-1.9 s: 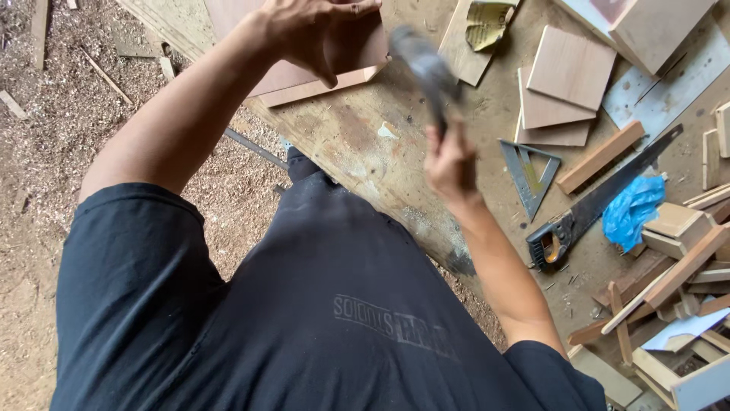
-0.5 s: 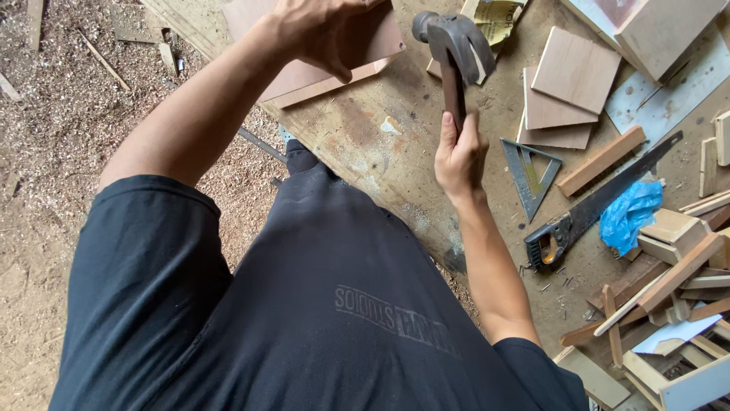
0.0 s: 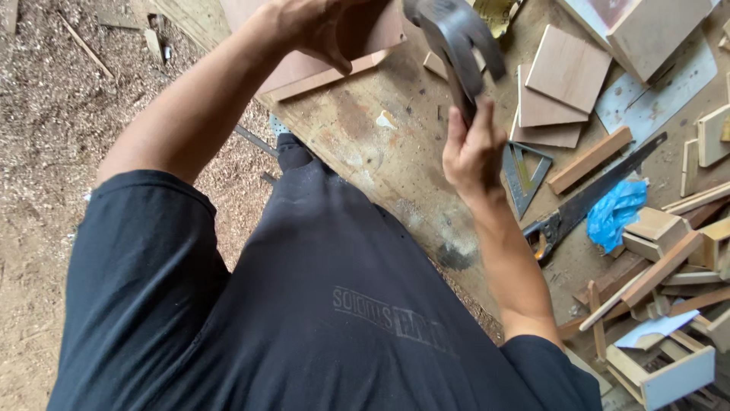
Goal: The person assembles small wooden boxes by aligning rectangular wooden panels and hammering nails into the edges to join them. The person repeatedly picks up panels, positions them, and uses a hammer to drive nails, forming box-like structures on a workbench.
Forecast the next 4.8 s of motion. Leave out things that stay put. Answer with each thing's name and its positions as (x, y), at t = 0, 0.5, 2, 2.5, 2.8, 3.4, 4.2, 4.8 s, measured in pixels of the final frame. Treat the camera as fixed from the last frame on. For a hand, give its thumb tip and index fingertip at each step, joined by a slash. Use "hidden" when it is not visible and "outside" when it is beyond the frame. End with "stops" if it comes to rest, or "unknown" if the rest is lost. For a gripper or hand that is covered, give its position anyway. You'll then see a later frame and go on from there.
claw hammer with wooden handle: (462, 82) (461, 88) (469, 168) (491, 181) stops
rectangular plywood panel: hidden (361, 31) (335, 67) (342, 71) (339, 74) (329, 75) (334, 57) (325, 58)
L-shaped assembly of two plywood panels: (291, 57) (291, 57) (291, 57) (291, 57) (361, 54) (354, 50) (365, 51) (384, 61)
right hand: (455, 112)/(458, 101) (448, 107)/(452, 95) (460, 175)/(463, 182) (441, 125)/(441, 118) (390, 95)/(394, 104) (395, 95)/(396, 107) (395, 84)/(403, 92) (411, 94)/(404, 95)

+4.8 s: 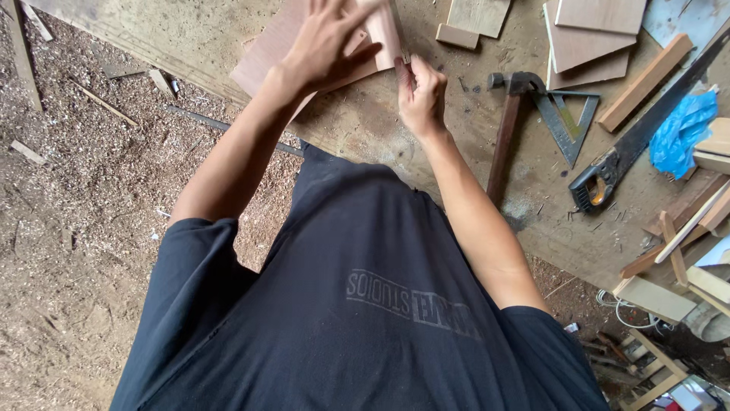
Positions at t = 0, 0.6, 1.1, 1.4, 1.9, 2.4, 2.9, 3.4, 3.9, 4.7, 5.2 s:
claw hammer with wooden handle: (505, 135) (505, 135) (505, 135) (505, 135) (513, 154) (529, 143) (480, 120) (477, 108) (503, 110) (489, 138) (483, 144)
rectangular plywood panel: (302, 55) (311, 71) (314, 75) (334, 103) (400, 117) (396, 108) (391, 108) (388, 102) (389, 106) (390, 108) (393, 111)
L-shaped assembly of two plywood panels: (356, 46) (379, 44) (380, 63) stops
left hand: (377, 53)/(381, 1) (385, 65)/(390, 13) (343, 92)/(317, 29) (362, 142)/(351, 73) (413, 113)/(417, 101) (412, 161)/(415, 97) (406, 149)/(414, 96) (406, 145)/(411, 91) (406, 145)/(413, 93) (397, 153)/(412, 100) (401, 153)/(405, 89)
right hand: (401, 60)/(395, 63) (407, 62)/(403, 53) (403, 105)/(405, 98) (427, 125)/(431, 118) (479, 169)/(494, 164) (483, 158)/(485, 161) (452, 146)/(457, 138) (455, 137)/(457, 135) (467, 135)/(468, 133) (462, 155)/(460, 165) (456, 160)/(454, 170)

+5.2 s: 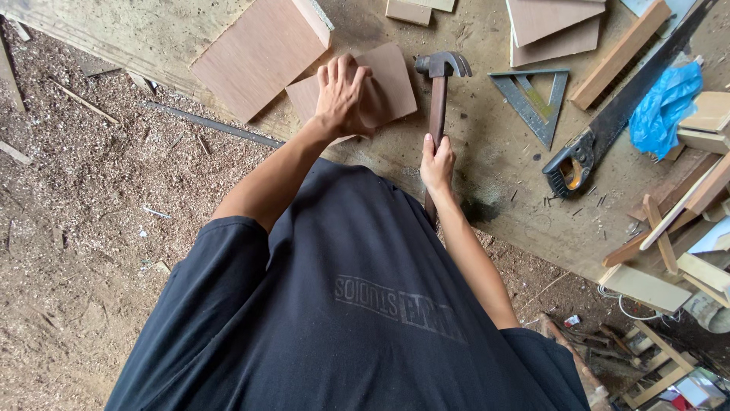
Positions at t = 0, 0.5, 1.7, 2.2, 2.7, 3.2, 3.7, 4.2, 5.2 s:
claw hammer with wooden handle: (437, 120) (451, 121) (456, 115) (453, 121) (452, 106) (442, 103) (443, 117) (442, 120) (463, 85)
rectangular plywood panel: (352, 91) (369, 106) (369, 105) (360, 104) (346, 91) (346, 91) (338, 56) (327, 58) (349, 130)
left hand: (369, 135)/(363, 66) (373, 111)/(378, 98) (382, 100)/(383, 95) (386, 109)/(383, 53) (326, 112)/(270, 101) (349, 116)/(284, 83) (311, 86)/(272, 94) (325, 77)/(262, 78) (359, 160)/(365, 165)
right hand: (428, 136)/(428, 147) (440, 133)/(436, 143) (445, 122)/(452, 114) (439, 133)/(453, 127) (437, 117)/(441, 112) (437, 111)/(437, 106) (441, 120)/(442, 116) (443, 128)/(445, 123) (459, 89)/(466, 90)

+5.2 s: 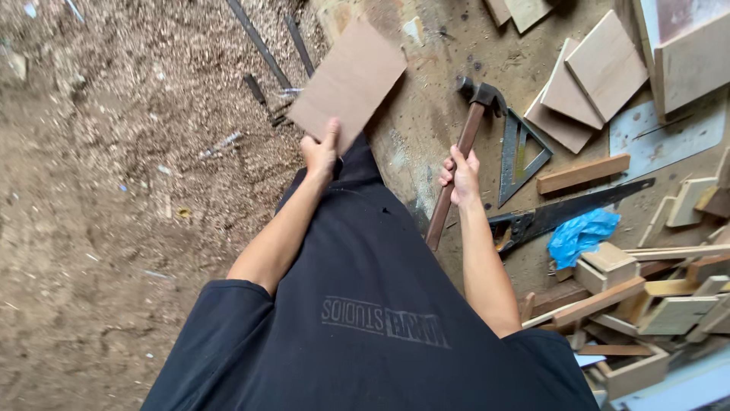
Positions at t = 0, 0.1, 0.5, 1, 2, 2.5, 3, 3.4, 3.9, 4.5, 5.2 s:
claw hammer with wooden handle: (464, 148) (464, 148) (466, 152) (464, 141) (361, 88) (344, 88) (337, 85) (348, 85) (335, 84) (335, 67) (335, 88)
rectangular plywood panel: (347, 87) (368, 91) (389, 99) (389, 102) (399, 100) (395, 100) (390, 101) stops
left hand: (335, 120)/(330, 127) (355, 132)/(356, 142) (391, 149)/(399, 159) (378, 99)/(345, 100) (381, 98)/(350, 98) (372, 106)/(359, 93) (371, 104)/(357, 91) (369, 101)/(354, 88) (367, 101)/(355, 88) stops
right hand: (454, 146)/(455, 151) (457, 149)/(459, 153) (462, 159)/(466, 161) (464, 158)/(469, 155) (403, 111)/(398, 75) (392, 110)/(379, 79) (390, 110)/(378, 84) (393, 109)/(386, 84) (384, 109)/(373, 80) (390, 99)/(381, 71) (384, 109)/(370, 80)

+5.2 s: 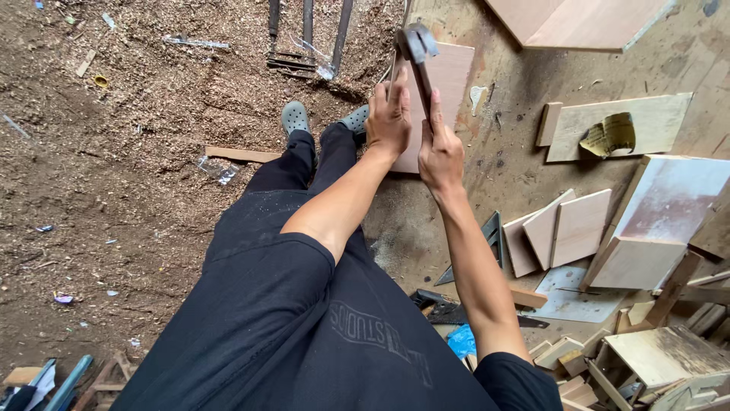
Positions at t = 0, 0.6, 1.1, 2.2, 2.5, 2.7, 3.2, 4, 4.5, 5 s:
claw hammer with wooden handle: (427, 94) (461, 139) (461, 219) (566, 325) stops
rectangular plywood panel: (431, 105) (424, 100) (424, 90) (487, 133) (556, 107) (658, 129) (665, 195) (633, 217) (668, 175) (673, 177)
L-shaped assembly of two plywood panels: (568, 22) (568, 22) (568, 22) (608, 85) (616, 74) (622, 98) (666, 122) stops
left hand: (406, 94)/(405, 70) (413, 85)/(383, 62) (415, 76)/(389, 50) (477, 125)/(492, 102) (536, 87)/(547, 75) (602, 113)/(613, 104) (599, 195)/(602, 197) (712, 86)/(684, 92) outside/(712, 74) (641, 181)/(678, 151)
right hand: (427, 123)/(439, 89) (446, 154)/(460, 141) (456, 201)/(445, 210) (592, 168)/(583, 161) (567, 161)/(555, 150) (571, 173)/(569, 163) (636, 260)/(631, 219) (588, 254)/(617, 233) (618, 274)/(631, 240) (566, 246)/(574, 248)

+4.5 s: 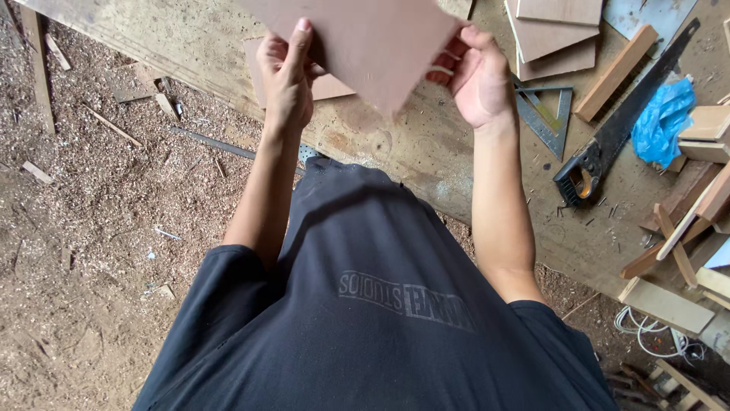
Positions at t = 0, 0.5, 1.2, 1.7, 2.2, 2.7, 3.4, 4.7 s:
claw hammer with wooden handle: (514, 96) (514, 96) (514, 96) (514, 148) (516, 147) (572, 156) (606, 123) (560, 88)
rectangular plywood panel: (359, 40) (357, 40) (435, 87) (410, 79) (402, 72) (416, 111) (405, 75) (398, 73)
left hand: (303, 25)/(301, 35) (355, 70)/(336, 48) (420, 105)/(416, 99) (400, 117)/(396, 130) (407, 103)/(424, 77) (424, 137)/(436, 129) (404, 117)/(425, 102) (397, 117)/(419, 99)
right hand: (459, 44)/(437, 27) (447, 83)/(452, 73) (466, 157)/(479, 151) (468, 191)/(476, 187) (448, 171)/(447, 167) (505, 204)/(512, 190) (583, 166)/(584, 162) (517, 65)/(521, 92)

